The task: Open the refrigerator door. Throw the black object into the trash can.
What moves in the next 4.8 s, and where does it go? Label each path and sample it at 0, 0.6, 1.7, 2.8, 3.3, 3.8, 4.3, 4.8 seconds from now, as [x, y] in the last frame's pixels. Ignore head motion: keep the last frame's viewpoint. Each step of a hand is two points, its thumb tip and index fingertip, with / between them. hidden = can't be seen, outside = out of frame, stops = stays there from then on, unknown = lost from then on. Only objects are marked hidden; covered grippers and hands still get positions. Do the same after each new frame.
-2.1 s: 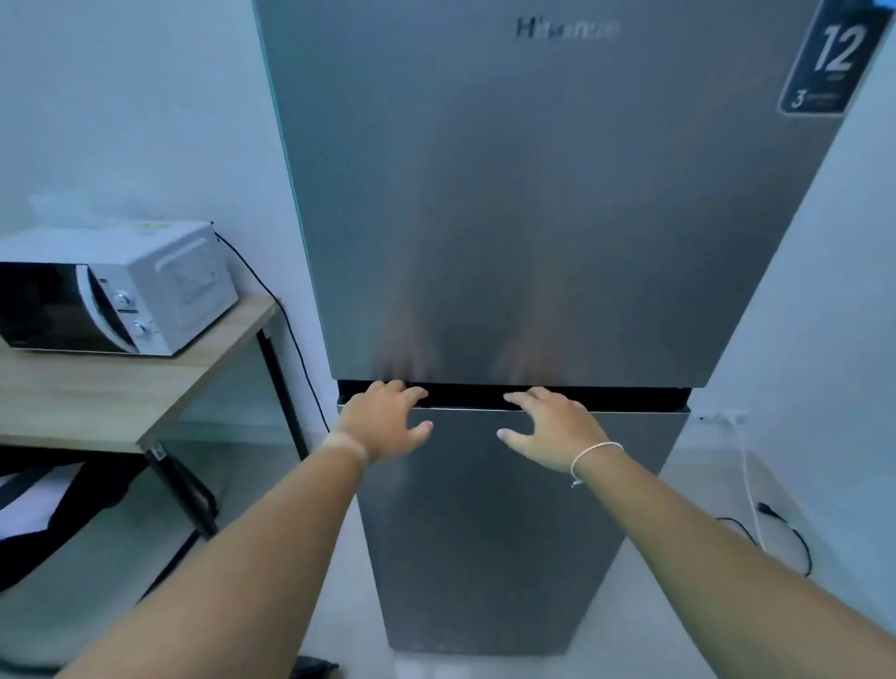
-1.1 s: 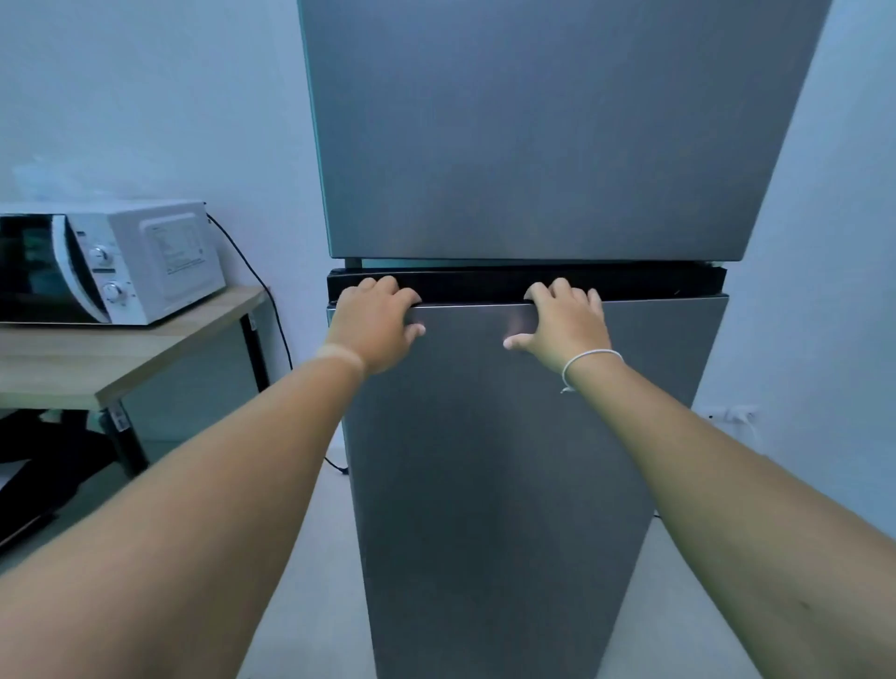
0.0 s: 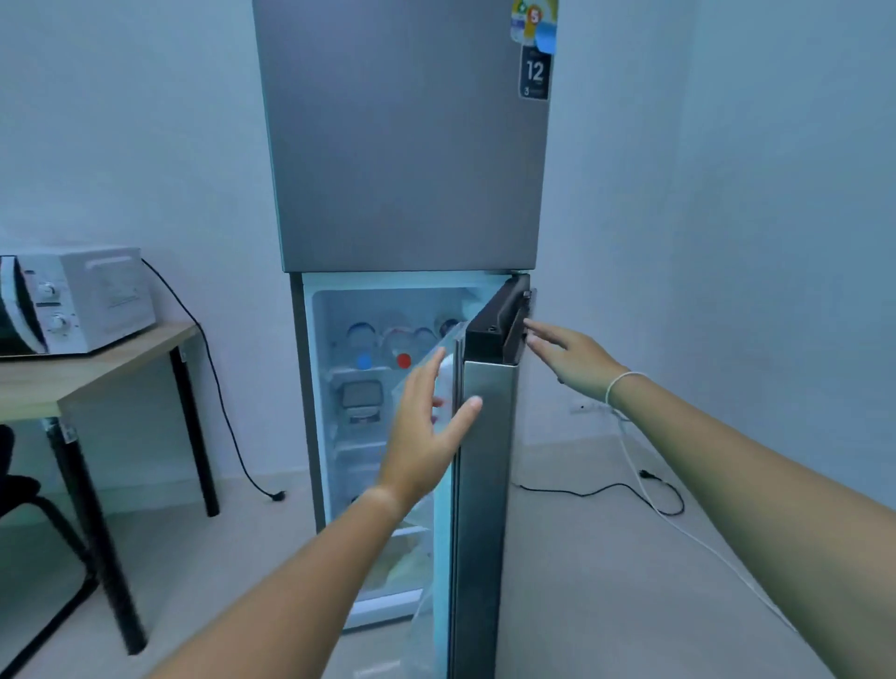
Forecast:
gray lower refrigerator door: [483, 490] [568, 501] [616, 469] [524, 548] stops
left hand: [478, 401]/[454, 347] [556, 444]/[553, 406] [646, 402]/[648, 367] [394, 458]/[387, 435] [363, 502]/[357, 490] [361, 503]/[354, 496] [360, 498]/[357, 493] [359, 507]/[359, 517]
right hand: [525, 339]/[520, 321] [614, 339]/[606, 328] [735, 337]/[740, 305] [457, 446]/[456, 425] [409, 501]/[410, 490] [393, 508]/[395, 502] [385, 505]/[389, 501] [393, 515]/[393, 510]

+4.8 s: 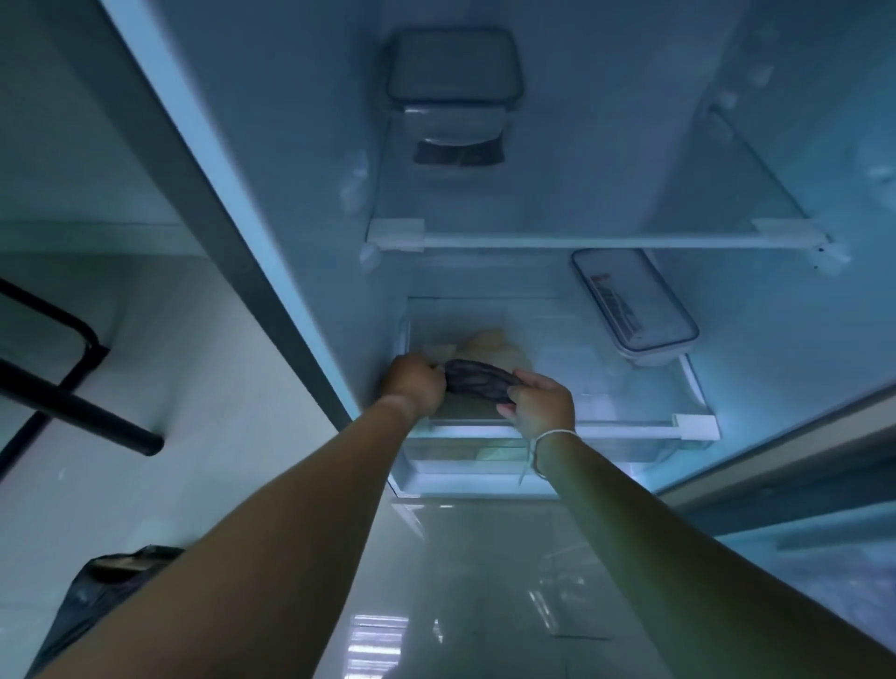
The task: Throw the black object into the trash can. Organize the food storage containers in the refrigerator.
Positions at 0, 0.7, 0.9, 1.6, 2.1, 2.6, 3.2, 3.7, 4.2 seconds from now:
black oblong object: [479, 379] [248, 564] outside hidden hidden hidden hidden hidden hidden
long rectangular clear food container: [634, 302] [634, 302] [634, 302] [634, 302] [634, 302] [634, 302] [634, 302] [633, 314] [654, 335]
left hand: [435, 365]/[433, 376] [168, 567]/[189, 569] outside outside [314, 544]/[311, 568] [574, 367]/[589, 389] [611, 317]/[571, 313] [615, 336]/[572, 321] [619, 359]/[587, 337]
right hand: [507, 401]/[508, 378] [325, 578]/[321, 521] outside/[167, 614] [143, 669]/[166, 600] [564, 557]/[541, 526] [679, 413]/[671, 399] [681, 334]/[706, 328] [663, 346]/[673, 345] [684, 398]/[681, 395]

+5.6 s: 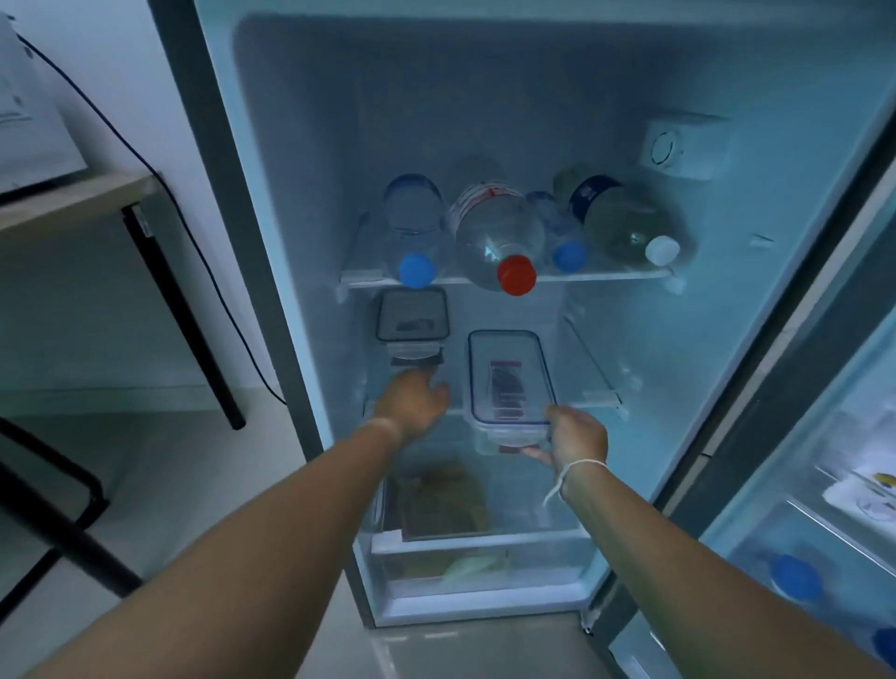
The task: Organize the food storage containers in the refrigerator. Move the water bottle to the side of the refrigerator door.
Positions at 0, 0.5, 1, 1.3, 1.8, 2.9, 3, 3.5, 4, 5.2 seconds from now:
long rectangular clear food container: [508, 385] [494, 351] [483, 325] [480, 320] [494, 329] stops
small water bottle with blue cap and purple-blue label: [557, 231] [557, 231] [557, 231] [557, 231] [557, 231] [557, 231] [557, 231] [559, 220] [549, 223] [573, 251]
large clear bottle with red cap: [494, 231] [494, 231] [494, 231] [494, 231] [494, 231] [494, 231] [494, 231] [497, 208] stops

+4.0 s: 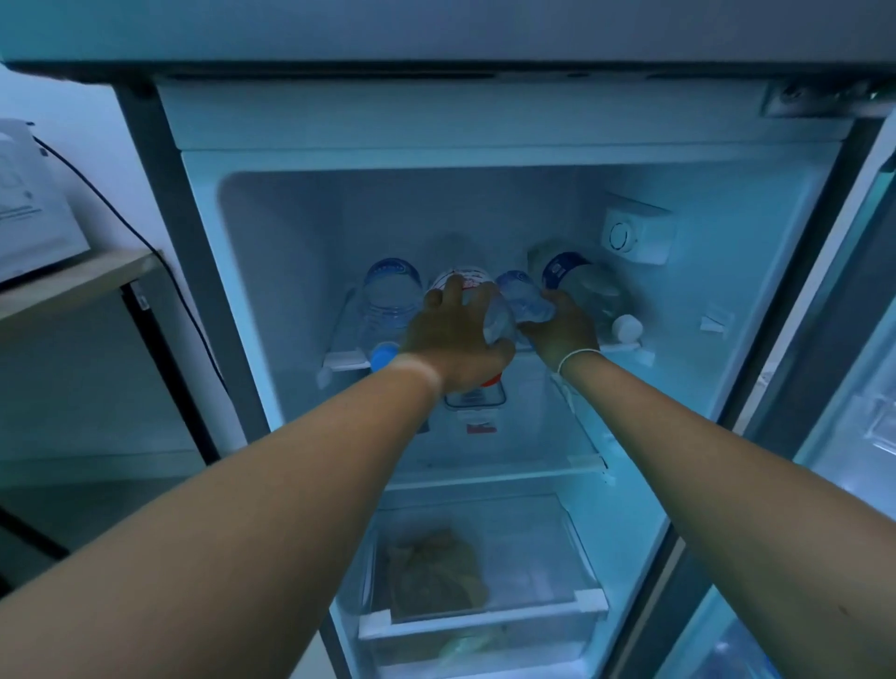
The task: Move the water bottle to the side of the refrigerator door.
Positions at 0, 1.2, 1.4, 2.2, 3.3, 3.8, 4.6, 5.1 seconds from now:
small water bottle with blue cap and purple-blue label: [522, 301] [546, 326] [563, 341] [607, 456] [653, 506] outside outside outside
clear bottle with light blue cap: [389, 305] [389, 305] [389, 305] [390, 298] [460, 295] [465, 314] stops
large clear bottle with red cap: [466, 301] [471, 298] [472, 300] [538, 309] stops
left hand: [505, 337]/[491, 283] [515, 339]/[507, 286] [514, 338]/[508, 283] [404, 345]/[378, 291] [491, 350]/[473, 294] [564, 439]/[555, 388] outside outside
right hand: [525, 323]/[534, 307] [532, 332]/[563, 309] [546, 350]/[567, 334] [592, 441]/[599, 442] [650, 506]/[665, 521] outside/[801, 665] outside outside

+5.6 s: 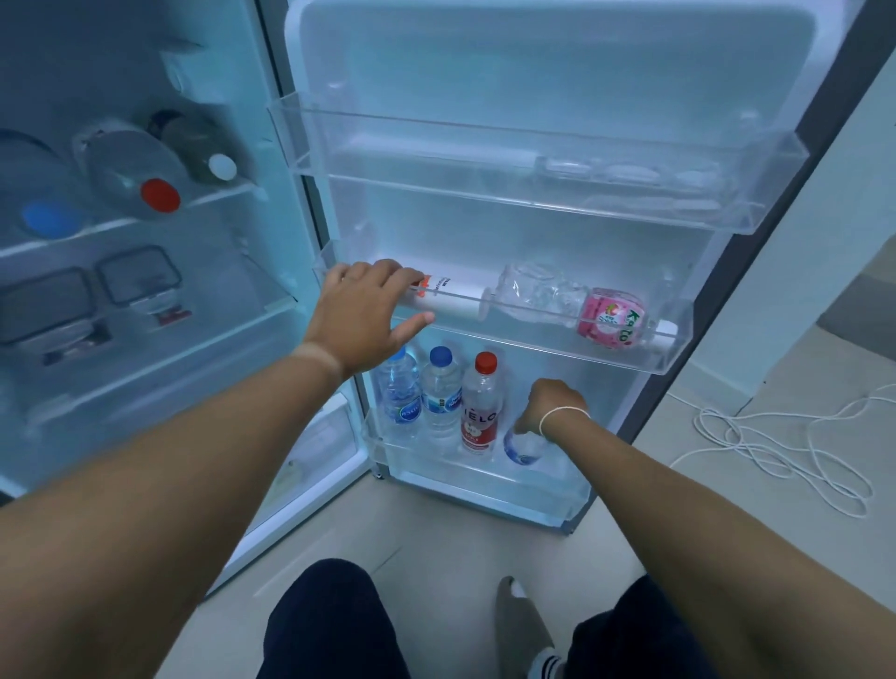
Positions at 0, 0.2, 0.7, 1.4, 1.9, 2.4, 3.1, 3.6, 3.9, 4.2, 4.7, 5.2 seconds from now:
small water bottle with blue cap and purple-blue label: [528, 441] [522, 436] [518, 423] [525, 419] stops
clear bottle with pink label: [584, 308] [584, 308] [584, 308] [584, 308] [574, 301] [579, 291] [600, 466] [581, 452] [567, 441] [566, 438] [567, 432] [563, 431]
right hand: [519, 431]/[532, 416] [518, 416]/[527, 404] [524, 395]/[521, 357] [499, 311]/[489, 320] [559, 302]/[601, 319] [580, 283]/[591, 309] [576, 473]/[599, 457] [562, 446]/[570, 427] [573, 429]/[568, 425] [569, 434]/[564, 411] [571, 426]/[568, 413] [562, 426]/[557, 406]

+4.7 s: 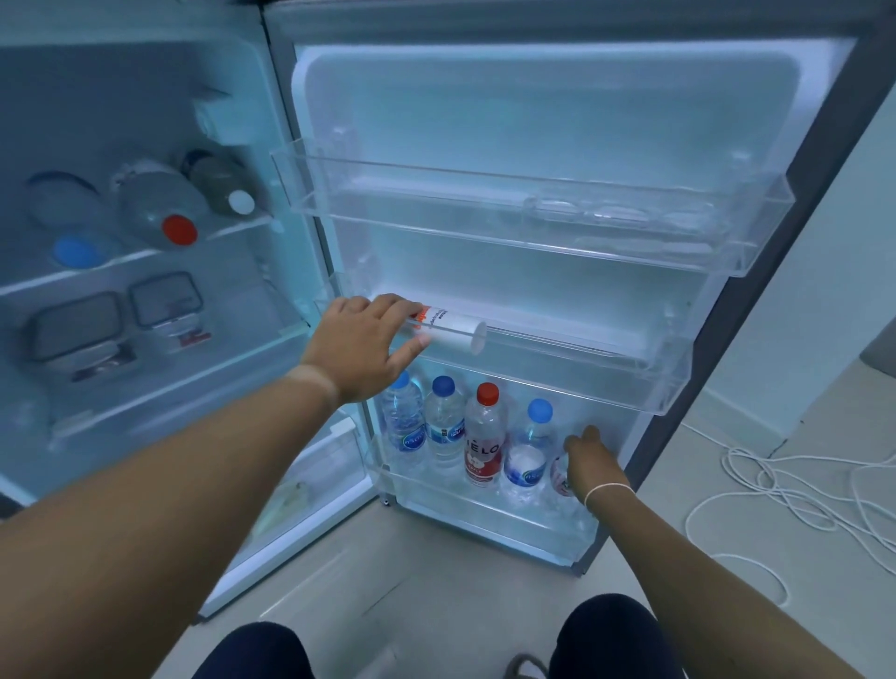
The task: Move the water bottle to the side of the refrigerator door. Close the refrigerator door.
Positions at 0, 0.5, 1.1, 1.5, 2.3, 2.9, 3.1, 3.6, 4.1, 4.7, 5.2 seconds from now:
gray lower refrigerator door: [525, 301] [525, 301] [525, 301] [529, 317] [580, 408] [469, 647] outside [165, 482] [129, 364] [118, 309] [116, 303]
clear bottle with pink label: [566, 473] [561, 471] [572, 474] [582, 553] [582, 553] hidden hidden hidden hidden hidden hidden
left hand: [422, 337]/[412, 312] [424, 337]/[413, 312] [428, 335]/[414, 311] [479, 365]/[463, 315] [548, 449]/[480, 413] [311, 667]/[274, 576] outside/[35, 606] unknown
right hand: [574, 465]/[572, 450] [564, 464]/[561, 442] [568, 466]/[561, 445] [677, 427]/[673, 431] [757, 375]/[790, 326] outside/[560, 357] outside/[340, 331] outside outside outside outside

